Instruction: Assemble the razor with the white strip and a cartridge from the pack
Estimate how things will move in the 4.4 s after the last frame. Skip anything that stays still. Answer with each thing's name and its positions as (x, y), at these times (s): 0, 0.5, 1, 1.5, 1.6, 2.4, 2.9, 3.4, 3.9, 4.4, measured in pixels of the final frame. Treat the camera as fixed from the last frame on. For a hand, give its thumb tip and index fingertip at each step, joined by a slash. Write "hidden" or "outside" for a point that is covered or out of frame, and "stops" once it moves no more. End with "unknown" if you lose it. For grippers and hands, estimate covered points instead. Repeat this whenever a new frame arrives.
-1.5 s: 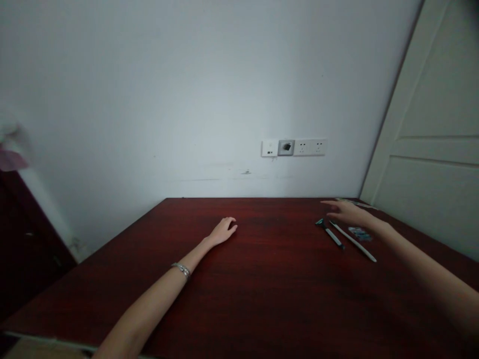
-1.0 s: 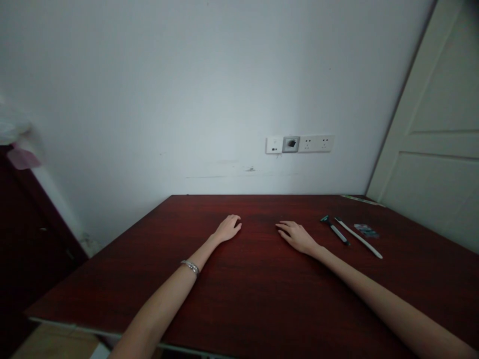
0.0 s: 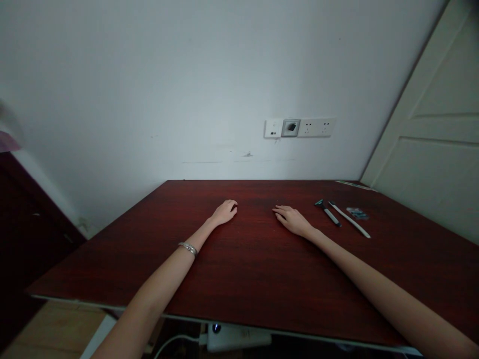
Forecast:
grey and black razor handle: (331, 215) (331, 213) (331, 211) (330, 212) (330, 209) (277, 194) (269, 198) (242, 211) (245, 214) (246, 214)
white strip-like brush: (350, 220) (350, 220) (350, 220) (350, 220) (350, 220) (350, 220) (350, 220) (350, 220) (354, 218) (336, 216)
dark green razor cartridge: (319, 202) (320, 202) (322, 202) (321, 200) (320, 197) (270, 174) (263, 180) (241, 196) (247, 200) (249, 200)
left hand: (236, 208)/(238, 206) (237, 208)/(239, 206) (238, 207)/(240, 206) (238, 207)/(240, 205) (238, 207)/(240, 205) (277, 188)/(273, 193) (270, 191)/(267, 197) (244, 205)/(241, 210) (248, 210)/(244, 211) (248, 210)/(245, 211)

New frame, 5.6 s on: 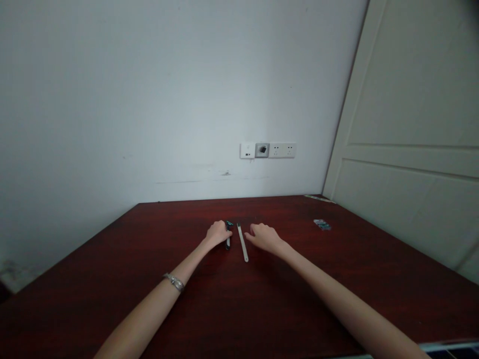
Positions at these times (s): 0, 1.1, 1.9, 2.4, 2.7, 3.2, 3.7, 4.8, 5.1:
clear cartridge pack: (323, 224) (323, 222) (249, 231) (247, 233) stops
left hand: (230, 234)/(226, 236) (227, 224)/(224, 233) (226, 228)/(223, 236) (228, 237)/(224, 237) (227, 238)/(224, 236) (219, 223)/(215, 232) (212, 222)/(210, 229) (213, 229)/(210, 224) (213, 229)/(210, 223)
right hand: (247, 233)/(253, 235) (321, 227)/(319, 217) (246, 238)/(247, 224) (244, 241)/(246, 228) (244, 241)/(245, 229) (247, 238)/(246, 226) (248, 240)/(246, 225) (275, 226)/(272, 221) (275, 226)/(272, 222)

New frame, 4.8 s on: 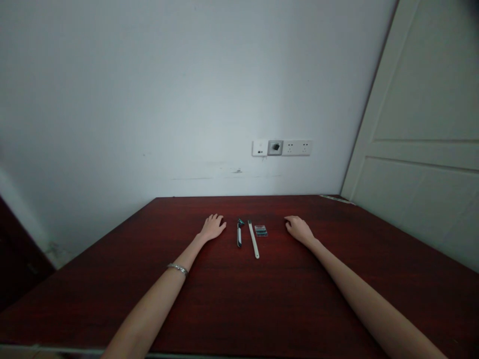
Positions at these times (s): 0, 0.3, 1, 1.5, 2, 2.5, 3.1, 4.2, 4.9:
grey and black razor handle: (239, 235) (239, 235) (239, 235) (240, 234) (241, 234) (241, 230) (256, 223) (261, 230) (260, 236)
dark green razor cartridge: (241, 221) (241, 221) (241, 221) (241, 220) (242, 220) (242, 216) (260, 206) (258, 210) (252, 216)
left hand: (225, 223)/(222, 217) (225, 223)/(223, 217) (228, 217)/(225, 219) (243, 229)/(235, 234) (243, 234)/(238, 233) (243, 230)/(239, 231) (256, 223)/(253, 229) (244, 200)/(255, 206) (248, 206)/(262, 211)
right hand: (288, 223)/(285, 218) (288, 223)/(285, 220) (288, 223)/(285, 220) (289, 222)/(285, 219) (289, 223)/(285, 220) (290, 223)/(285, 220) (262, 217)/(257, 217) (260, 212)/(258, 223) (255, 217)/(255, 229)

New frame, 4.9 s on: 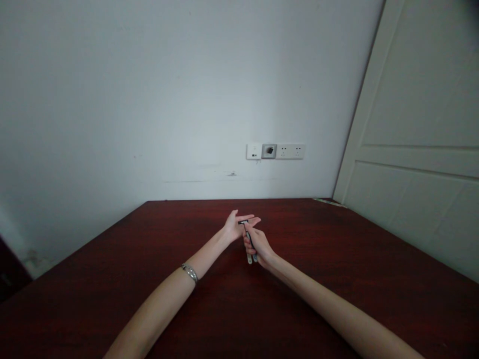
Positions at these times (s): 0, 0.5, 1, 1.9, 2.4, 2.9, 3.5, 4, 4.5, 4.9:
grey and black razor handle: (251, 242) (251, 243) (250, 238) (251, 237) (253, 236) (253, 237) (254, 232) (245, 222) (240, 221) (234, 218)
dark green razor cartridge: (242, 221) (242, 223) (242, 218) (231, 219) (224, 223) (225, 229) stops
left hand: (239, 211)/(254, 216) (239, 212)/(252, 215) (238, 210)/(242, 213) (235, 217)/(234, 220) (226, 225)/(227, 221) (225, 229)/(228, 226) (231, 219)/(233, 220) (243, 233)/(246, 228) (243, 227)/(244, 227) (238, 223)/(238, 223)
right hand: (245, 223)/(245, 235) (244, 223)/(245, 235) (245, 221)/(245, 233) (247, 223)/(244, 234) (250, 222)/(246, 233) (249, 222)/(246, 234) (251, 220)/(245, 220) (243, 214)/(243, 214) (244, 215)/(244, 208) (242, 236)/(244, 234)

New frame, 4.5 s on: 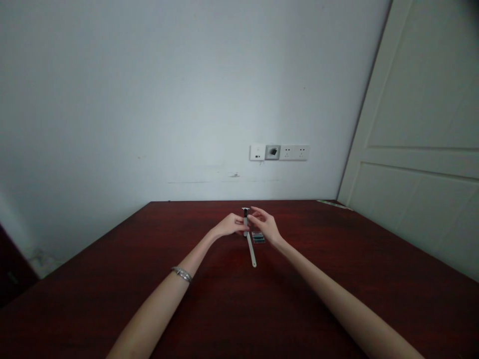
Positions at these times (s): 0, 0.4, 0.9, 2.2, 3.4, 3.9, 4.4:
grey and black razor handle: (245, 222) (240, 219) (241, 220) (241, 220) (238, 215) (237, 215) (236, 218)
white strip-like brush: (251, 247) (252, 248) (252, 246) (263, 207) (258, 198) (253, 202) (258, 204)
left hand: (250, 229)/(250, 229) (244, 225)/(244, 225) (244, 226)/(245, 225) (244, 226)/(244, 225) (241, 220)/(242, 217) (238, 219)/(239, 217) (238, 221)/(239, 220)
right hand: (250, 216)/(250, 210) (248, 238)/(250, 236) (250, 244)/(248, 234) (266, 211)/(262, 206) (267, 203)/(258, 197) (267, 206)/(256, 200) (270, 209)/(259, 203)

